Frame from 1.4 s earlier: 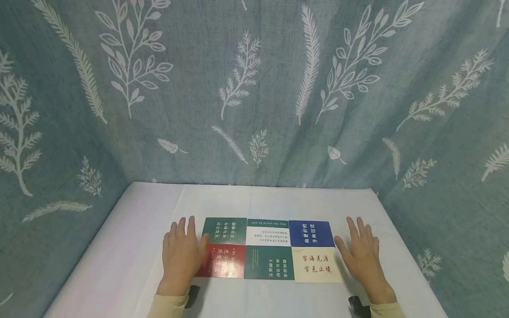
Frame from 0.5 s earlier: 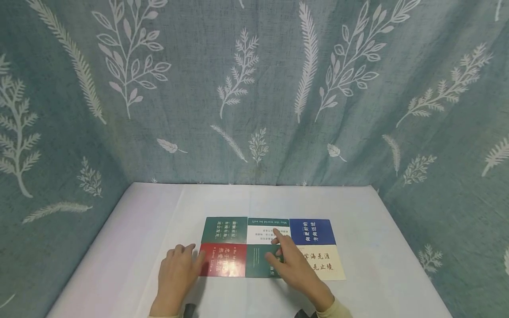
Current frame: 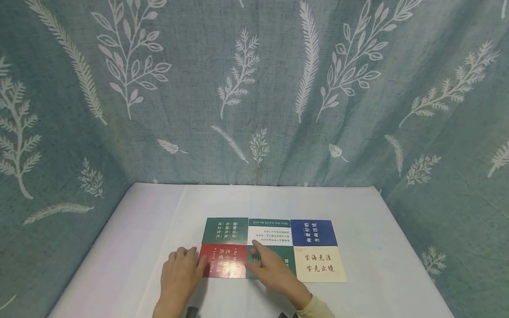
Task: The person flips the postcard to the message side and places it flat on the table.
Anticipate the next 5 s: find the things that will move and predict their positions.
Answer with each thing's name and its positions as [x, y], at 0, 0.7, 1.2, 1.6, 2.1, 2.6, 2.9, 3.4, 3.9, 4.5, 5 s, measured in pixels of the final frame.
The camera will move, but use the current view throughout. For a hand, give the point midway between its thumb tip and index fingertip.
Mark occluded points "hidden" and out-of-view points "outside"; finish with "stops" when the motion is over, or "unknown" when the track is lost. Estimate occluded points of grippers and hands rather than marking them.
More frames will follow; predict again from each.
red postcard with white back: [224, 261] [224, 261] [223, 261] [224, 260] [223, 260] [223, 257] [223, 257] [222, 250] [237, 245] [270, 243] [274, 243]
left hand: [194, 253] [194, 261] [195, 260] [197, 256] [193, 253] [193, 246] [195, 245] [193, 240] [207, 238] [239, 237] [243, 236]
right hand: [243, 250] [238, 254] [237, 255] [236, 255] [235, 256] [240, 251] [240, 251] [241, 248] [255, 240] [286, 240] [290, 240]

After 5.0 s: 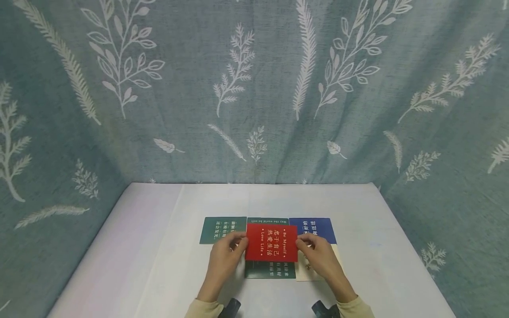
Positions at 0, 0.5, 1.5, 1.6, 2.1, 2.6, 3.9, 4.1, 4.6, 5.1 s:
red postcard with white back: [272, 242] [272, 241] [271, 238] [271, 238] [269, 241] [262, 240] [218, 247] [217, 254] [217, 259] [218, 260]
left hand: [241, 236] [242, 237] [239, 236] [238, 236] [238, 237] [229, 234] [189, 241] [188, 248] [190, 253] [190, 255]
right hand: [289, 239] [289, 238] [291, 234] [290, 233] [286, 234] [280, 235] [238, 244] [235, 252] [234, 256] [234, 257]

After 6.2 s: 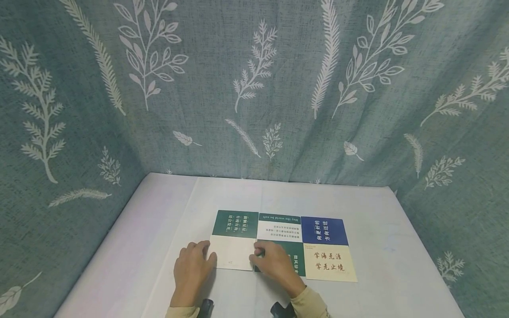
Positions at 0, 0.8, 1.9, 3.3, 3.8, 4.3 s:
left hand: [204, 248] [215, 238] [250, 248] stops
right hand: [246, 250] [262, 236] [302, 245] [295, 250] stops

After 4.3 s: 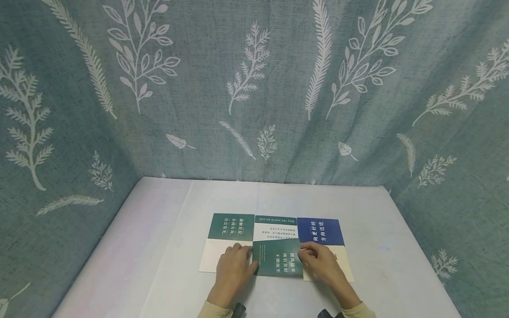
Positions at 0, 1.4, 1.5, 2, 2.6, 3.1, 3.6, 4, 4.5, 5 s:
dark green postcard with white back: [277, 258] [287, 242] [286, 243] [282, 244] stops
left hand: [248, 254] [250, 233] [251, 234] [252, 237] [253, 238] [253, 238] [252, 239] [251, 240] stops
right hand: [292, 249] [304, 236] [303, 236] [299, 238] [299, 240] [300, 241] [298, 241] stops

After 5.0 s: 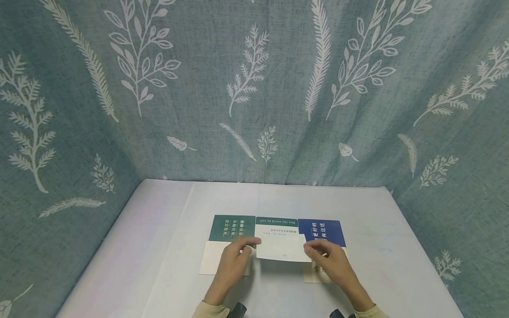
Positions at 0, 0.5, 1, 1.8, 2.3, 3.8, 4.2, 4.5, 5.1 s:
dark green postcard with white back: [282, 247] [281, 243] [282, 237] [285, 235] [281, 229] [276, 254] [276, 260] stops
left hand: [247, 241] [252, 241] [251, 236] [250, 230] [250, 233] [247, 249] [247, 255] stops
right hand: [297, 246] [298, 241] [301, 236] [304, 234] [301, 237] [294, 250] [294, 254] stops

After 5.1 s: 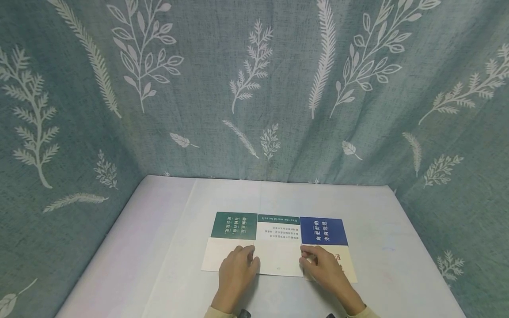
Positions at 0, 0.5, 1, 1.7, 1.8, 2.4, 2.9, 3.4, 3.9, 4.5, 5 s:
cream postcard with red calligraphy: [342, 259] [342, 259] [342, 259] [342, 259] [342, 259] [332, 263] [334, 261] [339, 256] [325, 248] [301, 253] [296, 250]
left hand: [248, 252] [247, 252] [249, 249] [292, 255] [296, 256] [295, 260] [295, 260] [291, 254] [279, 241] [264, 243] [261, 241]
right hand: [294, 253] [294, 253] [297, 250] [343, 243] [347, 245] [342, 253] [345, 248] [349, 246] [336, 241] [312, 248] [308, 246]

